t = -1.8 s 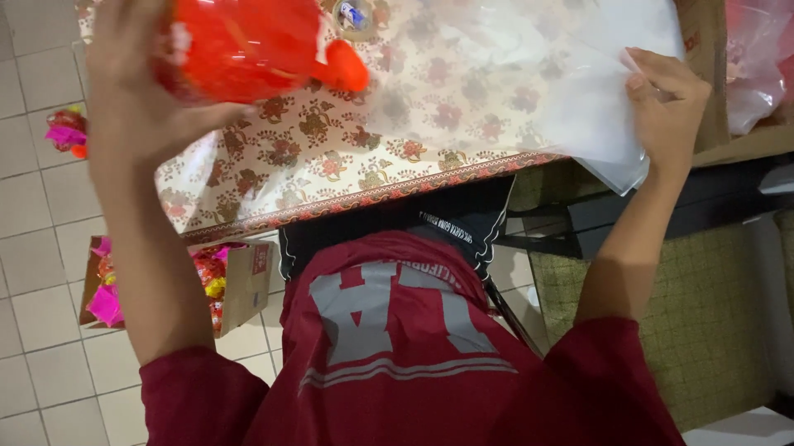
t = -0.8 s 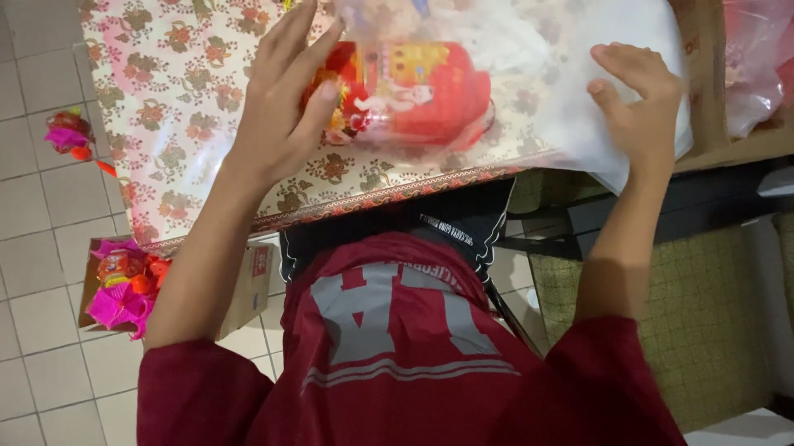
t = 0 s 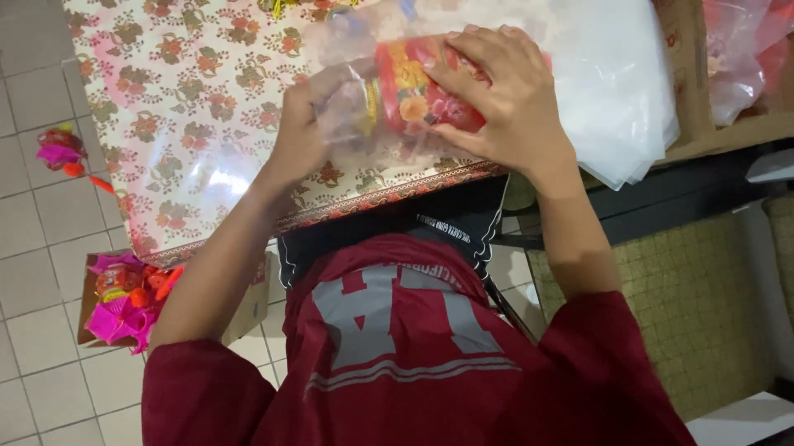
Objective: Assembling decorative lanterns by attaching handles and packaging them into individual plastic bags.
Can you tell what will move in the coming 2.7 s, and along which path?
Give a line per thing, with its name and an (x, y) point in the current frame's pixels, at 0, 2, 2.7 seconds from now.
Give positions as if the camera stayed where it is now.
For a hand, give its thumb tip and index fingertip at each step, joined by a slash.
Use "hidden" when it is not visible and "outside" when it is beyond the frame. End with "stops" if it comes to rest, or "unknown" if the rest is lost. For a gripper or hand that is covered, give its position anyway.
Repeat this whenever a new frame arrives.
red floral lantern with yellow tassel: (440, 84) (353, 129) (343, 108)
clear plastic bag: (428, 84) (372, 134) (352, 116)
right hand: (426, 125)/(432, 66) (398, 111)/(409, 54) (393, 84)/(402, 49)

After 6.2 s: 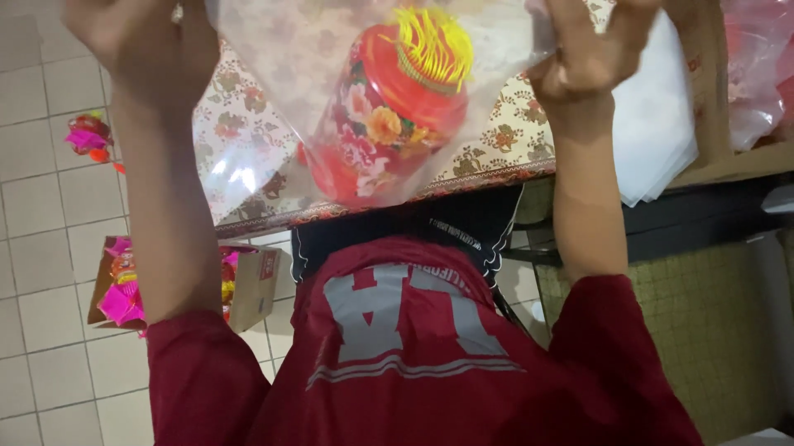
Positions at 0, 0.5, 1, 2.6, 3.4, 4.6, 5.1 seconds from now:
red floral lantern with yellow tassel: (387, 114) (382, 131) (402, 109) (403, 99) (422, 104) outside (766, 73)
clear plastic bag: (382, 87) (383, 112) (403, 97) (404, 102) (420, 104) outside (774, 73)
right hand: (549, 26)/outside (477, 32)/(478, 39) (550, 24)/(531, 11) unknown

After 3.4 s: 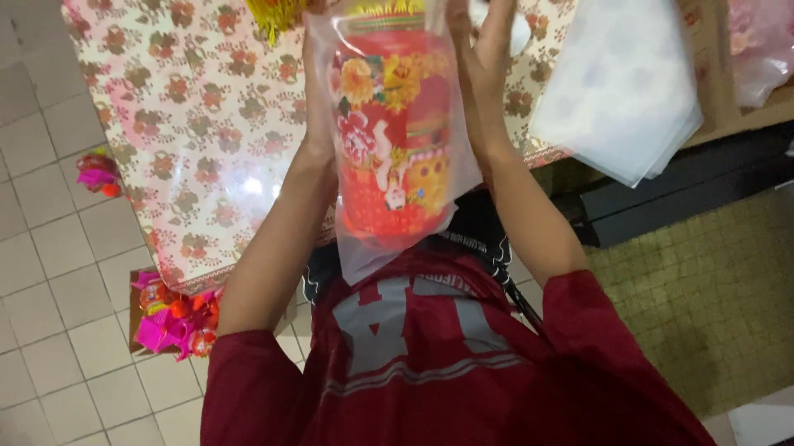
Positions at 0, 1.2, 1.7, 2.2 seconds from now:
red floral lantern with yellow tassel: (395, 134) outside (780, 26) outside
clear plastic bag: (392, 134) outside (789, 25) outside
left hand: (370, 48)/(408, 49) (712, 20)/(718, 6) unknown

